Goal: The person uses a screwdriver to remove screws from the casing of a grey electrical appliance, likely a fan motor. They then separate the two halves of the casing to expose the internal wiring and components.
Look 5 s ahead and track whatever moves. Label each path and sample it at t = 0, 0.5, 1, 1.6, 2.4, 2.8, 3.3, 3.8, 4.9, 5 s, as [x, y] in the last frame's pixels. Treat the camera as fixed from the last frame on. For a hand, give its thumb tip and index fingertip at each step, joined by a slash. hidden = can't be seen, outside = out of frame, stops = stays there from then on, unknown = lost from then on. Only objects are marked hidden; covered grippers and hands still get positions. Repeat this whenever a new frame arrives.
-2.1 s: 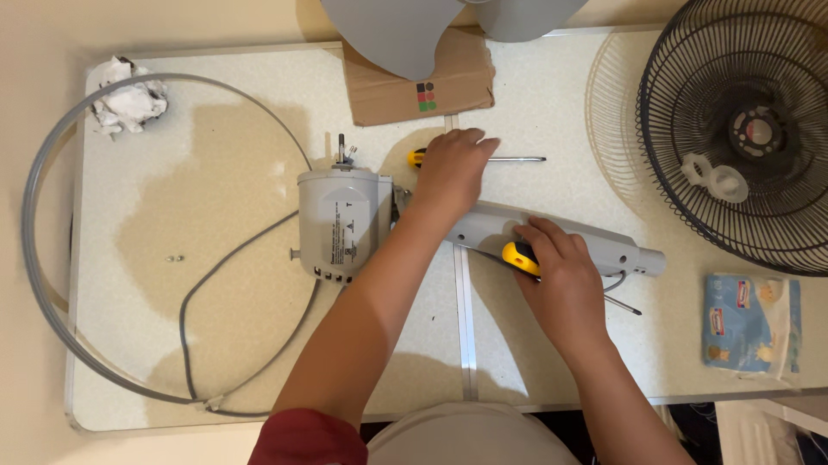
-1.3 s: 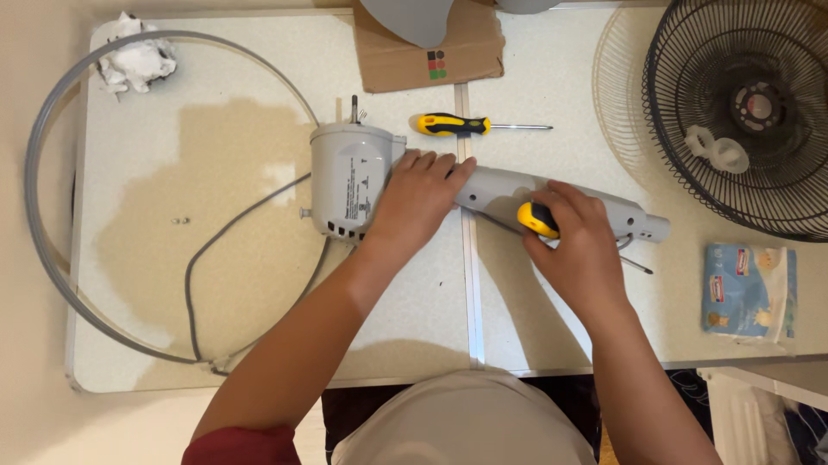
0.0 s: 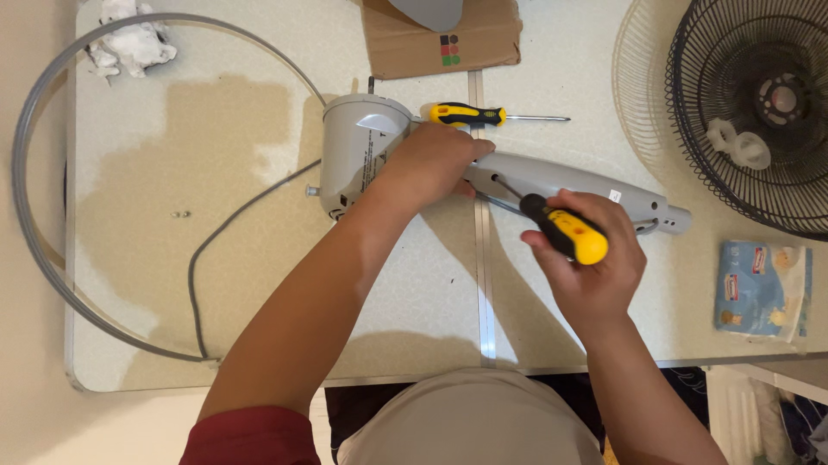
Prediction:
yellow and black screwdriver: [547, 217] [522, 226] [517, 229] [519, 260] [518, 244] [521, 241] [522, 232] [523, 238] [546, 178] [547, 171]
right hand: [523, 235]/[565, 198] [491, 233]/[530, 211] [492, 242]/[526, 202] [492, 273]/[528, 243] [489, 258]/[523, 238] [491, 252]/[529, 233] [495, 242]/[543, 200] [497, 248]/[535, 234] [539, 198]/[583, 131] [549, 192]/[602, 120]

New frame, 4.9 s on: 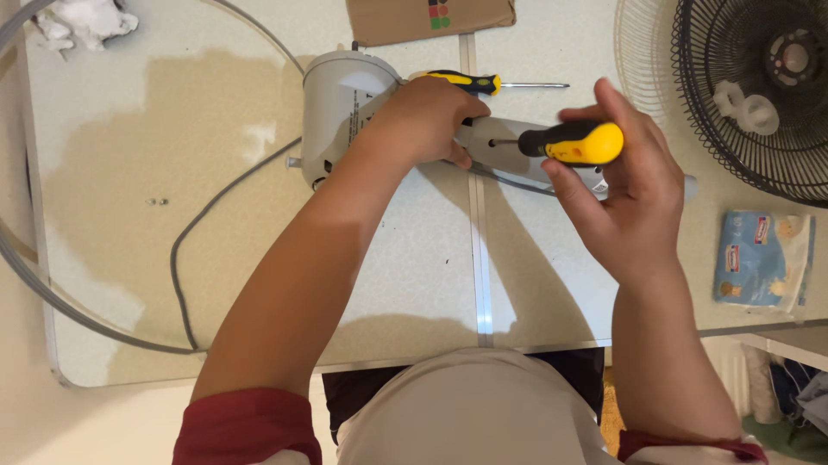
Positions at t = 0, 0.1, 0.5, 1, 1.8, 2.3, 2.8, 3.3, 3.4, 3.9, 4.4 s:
yellow and black screwdriver: [556, 142] [559, 133] [595, 127] [553, 130] [536, 151] [542, 154] [532, 164] [533, 173] [529, 180] [522, 192] [520, 204]
right hand: [547, 165]/[604, 84] [559, 157]/[627, 71] [599, 154]/[682, 71] [550, 160]/[589, 87] [514, 174]/[573, 130] [527, 168]/[566, 125] [513, 187]/[533, 150] [514, 193]/[562, 155] [509, 205]/[551, 165] [494, 211]/[545, 178] [484, 228]/[538, 203]

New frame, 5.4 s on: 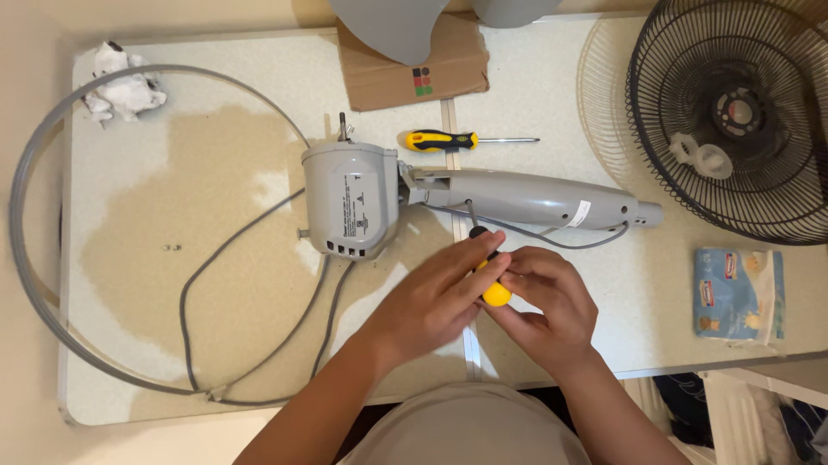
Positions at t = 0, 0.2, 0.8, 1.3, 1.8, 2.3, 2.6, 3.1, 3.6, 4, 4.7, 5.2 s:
left hand: [480, 297]/[507, 254] [480, 291]/[503, 257] [494, 285]/[499, 263] [491, 277]/[513, 259] [491, 281]/[516, 264] [499, 300]/[531, 276] [513, 298]/[511, 277] [499, 315]/[541, 283] [515, 294]/[537, 276] [492, 310]/[537, 288] [498, 300]/[546, 292] [497, 298]/[508, 279]
right hand: [481, 293]/[507, 275] [487, 328]/[521, 264] [505, 225]/[503, 163] stops

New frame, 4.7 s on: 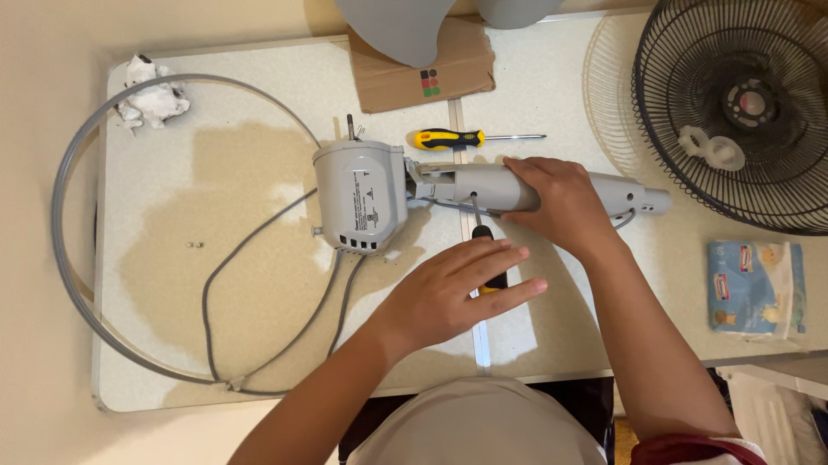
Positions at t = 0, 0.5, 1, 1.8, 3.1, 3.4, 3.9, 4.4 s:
left hand: [497, 292]/[541, 282] [495, 290]/[504, 270] [485, 310]/[534, 271] [493, 303]/[540, 278] [532, 292]/[517, 267] [494, 298]/[532, 277] [521, 294]/[513, 269] [488, 302]/[528, 274]

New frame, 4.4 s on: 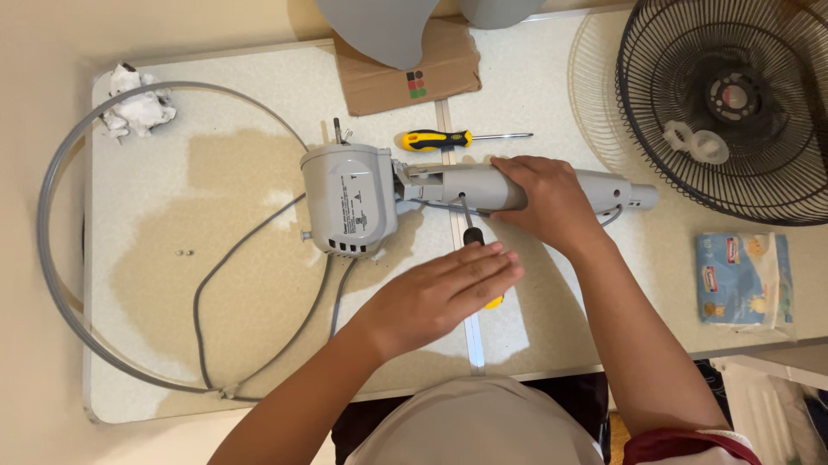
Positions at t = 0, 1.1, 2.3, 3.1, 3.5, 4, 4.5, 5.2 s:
left hand: [480, 298]/[517, 268] [508, 288]/[476, 278] [506, 279]/[465, 265] [516, 278]/[473, 260] [489, 298]/[485, 266] [472, 295]/[492, 263] [476, 306]/[478, 269] [467, 292]/[486, 267]
right hand: [498, 220]/[493, 159] [498, 220]/[492, 161] [499, 221]/[493, 161] [464, 248]/[468, 224] [463, 254]/[464, 219] [467, 258]/[474, 236] [462, 285]/[472, 253] [469, 278]/[476, 245]

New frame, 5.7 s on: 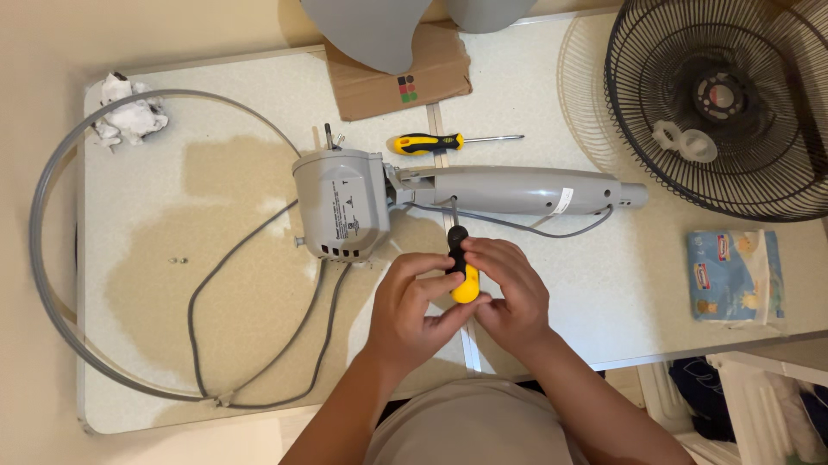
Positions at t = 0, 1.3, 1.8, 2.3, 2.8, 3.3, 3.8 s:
left hand: [485, 297]/[458, 270] [464, 298]/[470, 275] [461, 297]/[470, 267] [462, 301]/[468, 272] [472, 307]/[457, 269] [473, 310]/[461, 275] [466, 307]/[465, 272]
right hand: [466, 282]/[471, 254] [464, 290]/[491, 250] [465, 284]/[486, 254] [470, 280]/[486, 254] [469, 290]/[479, 255] [467, 293]/[481, 266] [470, 286]/[483, 257]

